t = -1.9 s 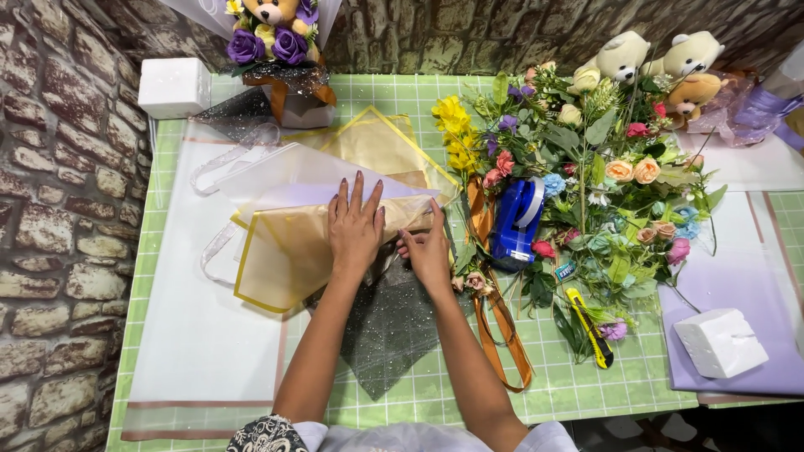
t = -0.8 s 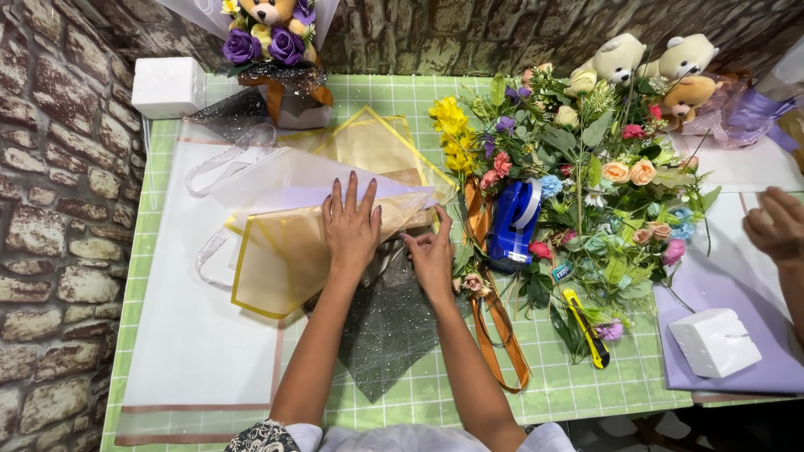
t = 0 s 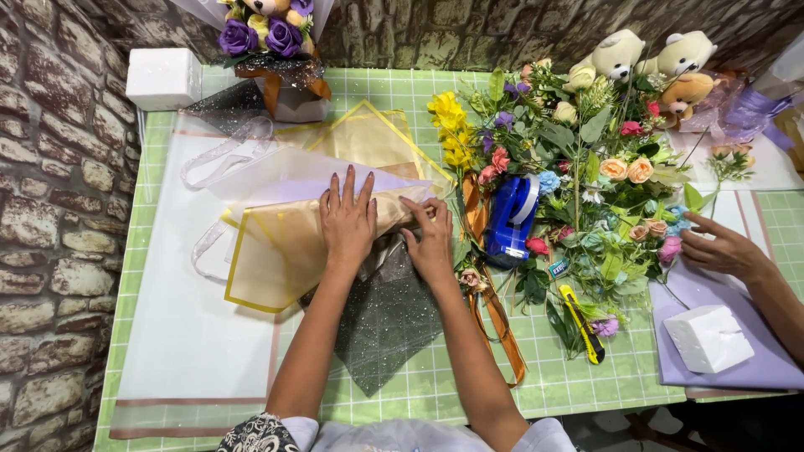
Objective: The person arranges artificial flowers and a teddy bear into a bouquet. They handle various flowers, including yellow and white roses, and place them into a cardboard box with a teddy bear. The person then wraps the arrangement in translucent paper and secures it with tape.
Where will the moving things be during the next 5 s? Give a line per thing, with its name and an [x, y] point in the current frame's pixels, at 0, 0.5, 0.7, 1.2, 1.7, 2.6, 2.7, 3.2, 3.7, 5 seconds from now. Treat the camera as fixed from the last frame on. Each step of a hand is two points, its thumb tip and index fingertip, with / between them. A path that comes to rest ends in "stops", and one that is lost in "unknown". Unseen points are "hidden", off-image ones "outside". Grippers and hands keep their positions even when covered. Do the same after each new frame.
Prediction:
piece of clear tape: hidden hidden hidden hidden hidden [520, 268] [514, 270] [516, 268] [522, 267] [389, 177]
left hand: [374, 201]/[372, 177] [340, 207]/[334, 182] [360, 200]/[365, 174] [376, 197]/[381, 179] stops
right hand: [402, 233]/[402, 201] [412, 244]/[387, 194] [414, 244]/[386, 197] [426, 240]/[420, 187] [509, 237]/[519, 218] [524, 265]/[515, 272] [518, 273]/[509, 280] [516, 273]/[509, 280] [523, 271]/[518, 273] [390, 185]/[363, 151]

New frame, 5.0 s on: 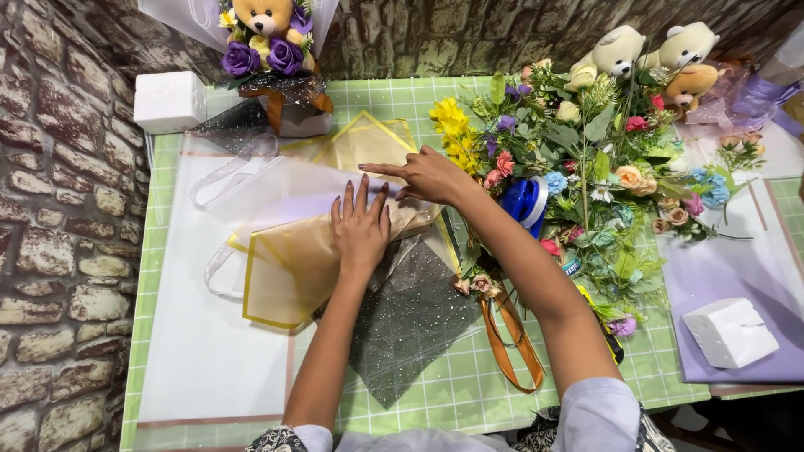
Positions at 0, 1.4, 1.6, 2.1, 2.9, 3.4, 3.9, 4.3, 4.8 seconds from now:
left hand: [386, 210]/[386, 191] [387, 209]/[389, 188] [387, 209]/[388, 189] [380, 212]/[381, 184] [379, 212]/[378, 182] [379, 214]/[377, 187] [298, 216]/[300, 197] [271, 234]/[213, 216] [291, 240]/[261, 215]
right hand: [396, 196]/[368, 164] [412, 178]/[397, 134] [400, 188]/[391, 144] [396, 193]/[384, 159] [430, 198]/[426, 184] [397, 232]/[390, 214] [397, 235]/[391, 213] [396, 237]/[390, 214] [388, 247]/[388, 213]

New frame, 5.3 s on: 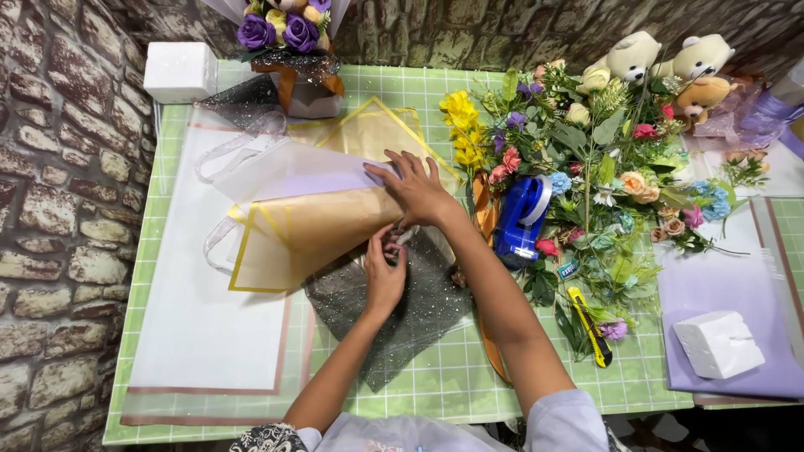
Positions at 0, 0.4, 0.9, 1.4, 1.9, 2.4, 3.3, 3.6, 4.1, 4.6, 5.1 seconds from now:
white teddy bouquet in cardboard box with wrapping: [334, 205] [324, 202] [344, 212] [370, 209] [337, 214] [245, 222] [234, 219] stops
translucent gold wrapping sheet with yellow border: [381, 138] [381, 138] [381, 138] [381, 138] [381, 138] [381, 138] [381, 138] [381, 138] [381, 138] [381, 138] [361, 198]
left hand: [403, 251]/[392, 228] [387, 243]/[381, 242] [354, 245]/[338, 223] [379, 252]/[335, 226] [344, 258]/[287, 222] [251, 267]/[223, 237] [375, 258]/[364, 237] [394, 269]/[373, 241] [375, 263]/[373, 241] stops
right hand: [403, 237]/[368, 169] [387, 230]/[354, 167] [385, 232]/[367, 232] [392, 244]/[403, 203] [354, 259]/[372, 219] [266, 281]/[289, 230] [405, 275]/[407, 251] [403, 277]/[400, 262] [403, 275]/[399, 263] [406, 261]/[405, 249] [403, 226]/[406, 224]

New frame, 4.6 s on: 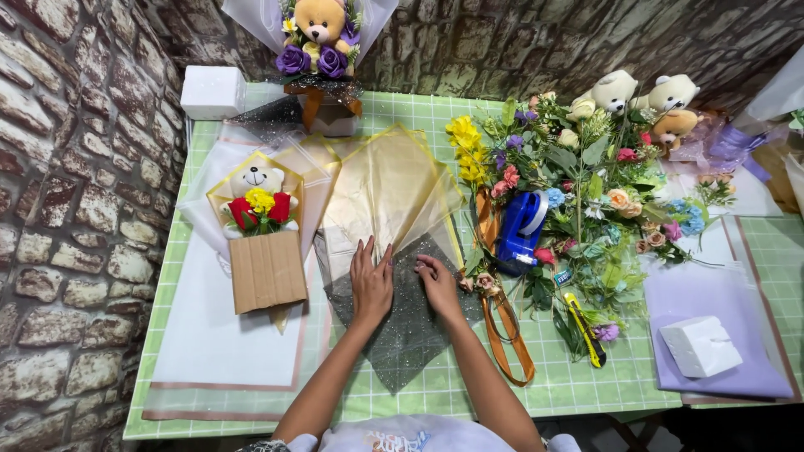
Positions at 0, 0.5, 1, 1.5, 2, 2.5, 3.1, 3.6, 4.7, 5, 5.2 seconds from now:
translucent gold wrapping sheet with yellow border: [393, 195] [398, 194] [413, 195] [424, 212] [404, 221] [404, 221] [399, 220] [392, 223] [381, 222] [397, 221] [385, 218]
left hand: [388, 266]/[391, 249] [388, 265]/[393, 250] [373, 256]/[379, 240] [338, 223]/[365, 210] [364, 238]/[348, 219] [360, 238]/[351, 222] [354, 238]/[352, 222] [366, 244]/[357, 219] [368, 241]/[355, 218] [372, 246]/[363, 219] [376, 247]/[360, 217]
right hand: [419, 266]/[417, 256] [415, 234]/[417, 234] [439, 219]/[436, 214] [372, 257]/[378, 246] [396, 276]/[393, 260] [437, 261]/[452, 242] [431, 261]/[439, 239] [428, 259]/[432, 241] [390, 275]/[418, 244] [415, 267]/[432, 253] [399, 277]/[395, 250]

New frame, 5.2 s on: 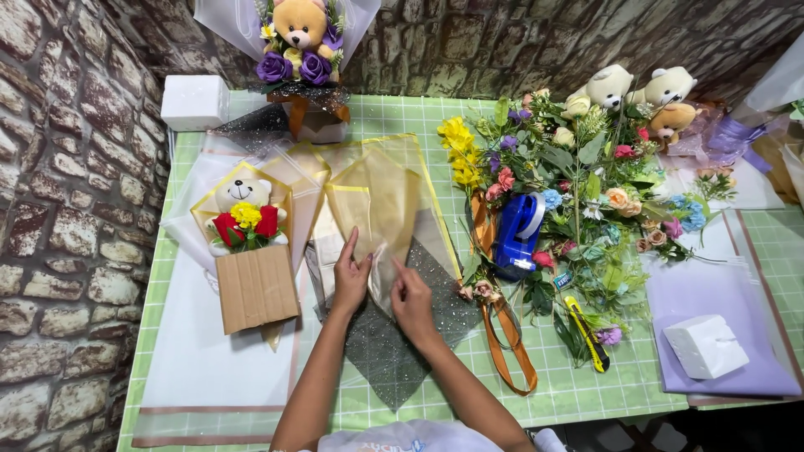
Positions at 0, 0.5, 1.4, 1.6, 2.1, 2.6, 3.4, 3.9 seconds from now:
translucent gold wrapping sheet with yellow border: [378, 229] [376, 234] [392, 238] stops
left hand: [371, 258]/[353, 228] [373, 258]/[350, 225] [368, 254]/[359, 227] [377, 257]/[370, 231] stops
right hand: [395, 288]/[390, 261] [403, 269]/[407, 252] [399, 251]/[435, 213] [397, 247]/[422, 205] [474, 242]/[470, 231] [527, 253]/[517, 254] [522, 280]/[511, 281] [534, 283]/[529, 276]

